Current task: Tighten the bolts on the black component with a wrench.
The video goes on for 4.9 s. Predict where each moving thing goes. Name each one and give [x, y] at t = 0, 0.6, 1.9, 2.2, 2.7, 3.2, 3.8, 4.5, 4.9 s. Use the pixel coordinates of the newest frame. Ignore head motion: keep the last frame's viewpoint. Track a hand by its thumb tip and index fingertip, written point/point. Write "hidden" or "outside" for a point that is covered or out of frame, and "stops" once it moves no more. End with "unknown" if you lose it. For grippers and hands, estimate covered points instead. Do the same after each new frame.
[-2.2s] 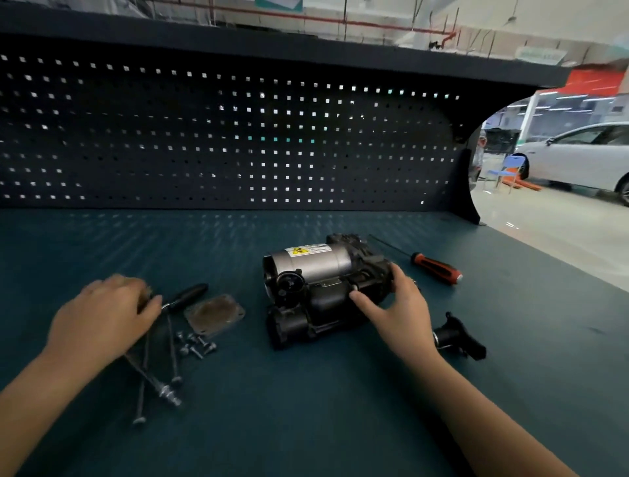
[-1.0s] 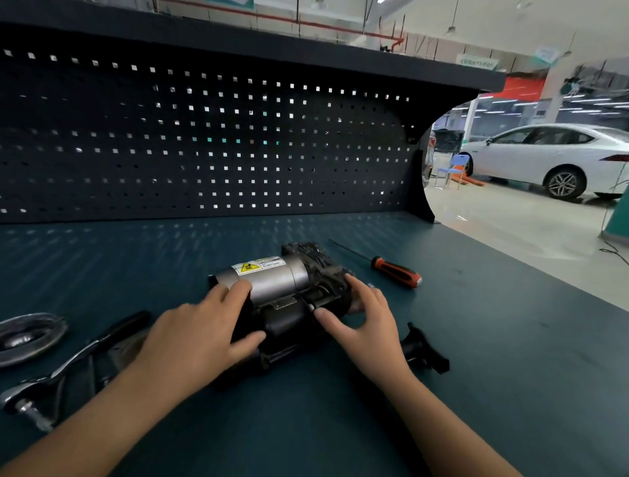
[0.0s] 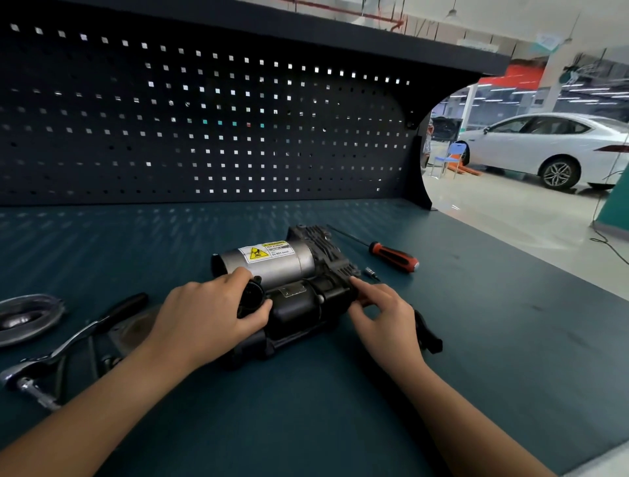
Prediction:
left hand: [268, 304]/[237, 302] [277, 299]/[247, 294] [278, 301]/[256, 273] [328, 301]/[332, 277] [333, 284]/[329, 268] [335, 286]/[319, 276] [325, 293]/[315, 281] [314, 306]/[300, 295] [318, 296]/[306, 290]
right hand: [353, 302]/[348, 276] [320, 301]/[344, 274] [338, 297]/[348, 283] [345, 294]/[349, 285] [331, 301]/[350, 283] [330, 301]/[356, 272] [332, 302]/[354, 274] stops

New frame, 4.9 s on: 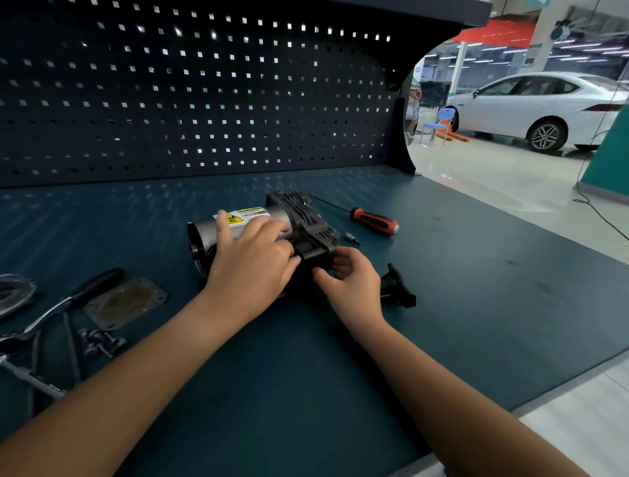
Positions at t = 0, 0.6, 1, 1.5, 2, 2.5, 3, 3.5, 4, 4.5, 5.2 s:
ratchet wrench with black handle and extension: [45, 317] [45, 317] [45, 317] [45, 317] [45, 317] [45, 317] [45, 317] [45, 317] [44, 318] outside [135, 242]
left hand: [294, 260]/[282, 255] [282, 273]/[282, 258] [290, 275]/[286, 261] [280, 271]/[277, 262] [285, 275]/[284, 259] [240, 276]/[206, 262] [241, 292]/[214, 272] [146, 293]/[162, 274] [65, 316]/[50, 323] outside [145, 232]/[164, 270]
right hand: [313, 267]/[326, 248] [311, 268]/[326, 247] [313, 268]/[326, 244] [313, 268]/[325, 246] [314, 266]/[324, 248] [336, 261]/[323, 248] [324, 274]/[319, 251] [323, 272]/[321, 247] [327, 271]/[324, 252] [267, 295]/[259, 299] [254, 260]/[246, 284]

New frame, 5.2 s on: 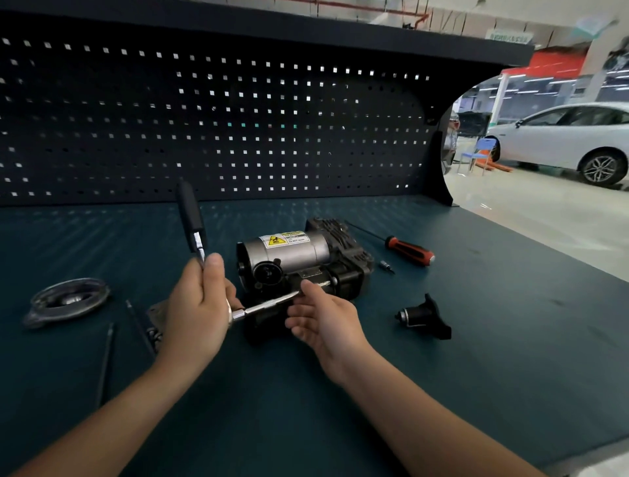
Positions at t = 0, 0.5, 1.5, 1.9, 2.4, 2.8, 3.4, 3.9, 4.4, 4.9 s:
ratchet wrench with black handle and extension: [202, 258] [208, 263] [213, 269] [255, 291] [215, 268] [269, 317] [262, 293] [269, 324] [193, 265] [178, 261]
left hand: [210, 250]/[222, 284] [217, 252]/[229, 277] [232, 264]/[232, 277] [268, 292]/[261, 286] [233, 264]/[235, 274] [280, 302]/[272, 292] [274, 291]/[270, 280] [274, 318]/[278, 302] [209, 256]/[214, 261] [200, 250]/[203, 254]
right hand: [296, 280]/[289, 302] [303, 280]/[300, 309] [306, 276]/[305, 317] [307, 278]/[300, 306] [302, 281]/[291, 302] [283, 296]/[277, 306] [273, 297]/[271, 306] [309, 278]/[294, 299] [336, 285]/[335, 277] [348, 299]/[343, 293]

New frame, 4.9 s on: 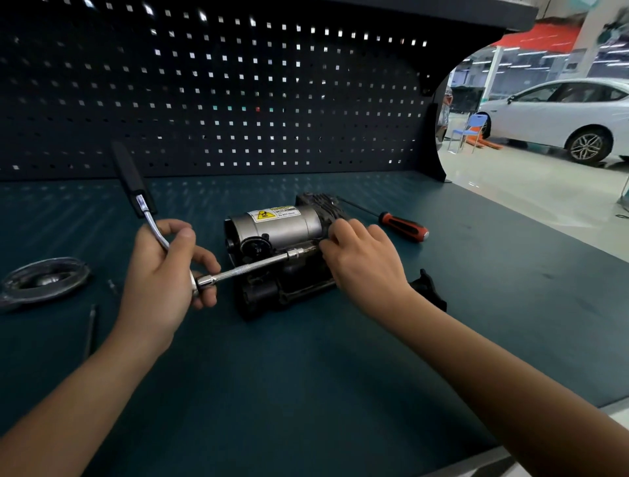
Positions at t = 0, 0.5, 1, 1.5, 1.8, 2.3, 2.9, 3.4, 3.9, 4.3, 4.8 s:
ratchet wrench with black handle and extension: [159, 236] [158, 239] [199, 277] [224, 282] [222, 281] [180, 244] [186, 245] [193, 255] [179, 267] [186, 261] [179, 261]
left hand: [184, 225]/[187, 229] [181, 227]/[184, 232] [219, 281]/[225, 287] [255, 280]/[241, 286] [252, 277]/[239, 286] [193, 235]/[201, 255] [193, 234]/[205, 252] [205, 258]/[215, 267] [197, 269]/[205, 268] [197, 265]/[204, 269] [192, 266]/[197, 266]
right hand: [342, 275]/[337, 269] [329, 245]/[324, 238] [331, 271]/[352, 230] [319, 266]/[353, 230] [321, 264]/[354, 233] [329, 272]/[360, 233] stops

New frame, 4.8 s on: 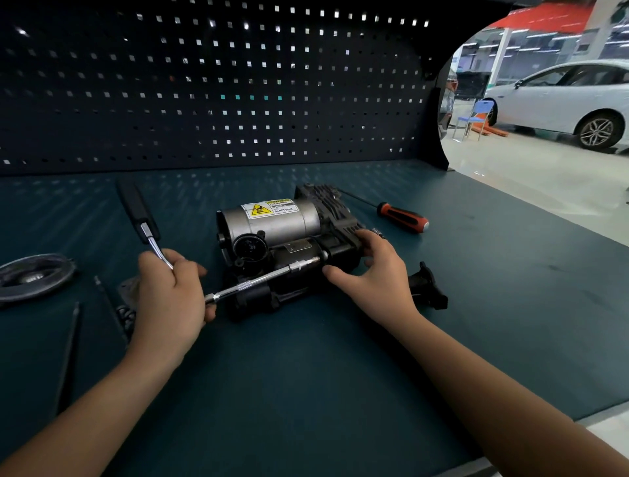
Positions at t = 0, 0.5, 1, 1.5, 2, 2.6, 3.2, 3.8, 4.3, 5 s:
ratchet wrench with black handle and extension: [162, 257] [173, 231] [175, 246] [187, 274] [177, 247] [194, 253] [182, 240] [182, 243] stops
left hand: [177, 262]/[181, 262] [191, 232]/[187, 233] [192, 242]/[191, 240] [216, 260]/[215, 253] [197, 236]/[200, 249] [226, 244]/[231, 245] [200, 229]/[204, 240] [200, 229]/[202, 239] [208, 234]/[210, 245] [210, 232]/[215, 237]
right hand: [322, 266]/[352, 226] [322, 266]/[354, 224] [322, 264]/[353, 225] [293, 247]/[291, 291] [294, 248]/[283, 283] [279, 261]/[273, 277] [265, 268]/[252, 280] [269, 265]/[249, 278] [257, 261]/[248, 278] [244, 256]/[230, 282]

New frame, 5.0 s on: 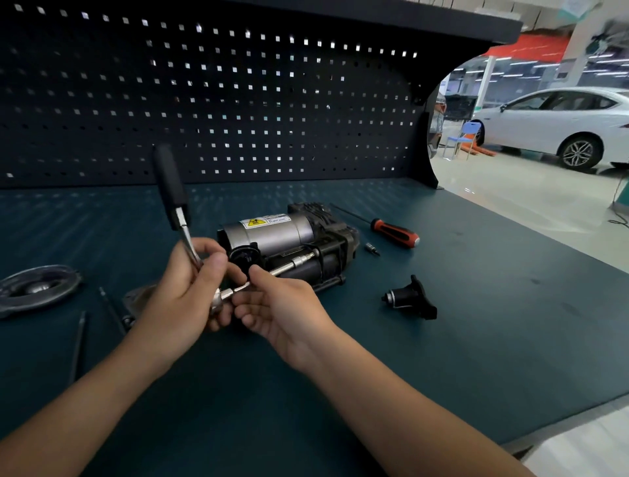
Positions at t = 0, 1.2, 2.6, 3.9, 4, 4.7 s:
ratchet wrench with black handle and extension: [194, 254] [182, 255] [96, 301] [126, 313] stops
left hand: [217, 245]/[223, 249] [212, 266]/[220, 266] [97, 315]/[86, 332] [329, 269]/[317, 262] [315, 275]/[306, 270] [332, 274]/[313, 260]
right hand: [247, 267]/[235, 291] [356, 245]/[348, 239] [318, 264]/[329, 225] [338, 279]/[343, 240] [340, 278]/[344, 240] [342, 273]/[342, 240]

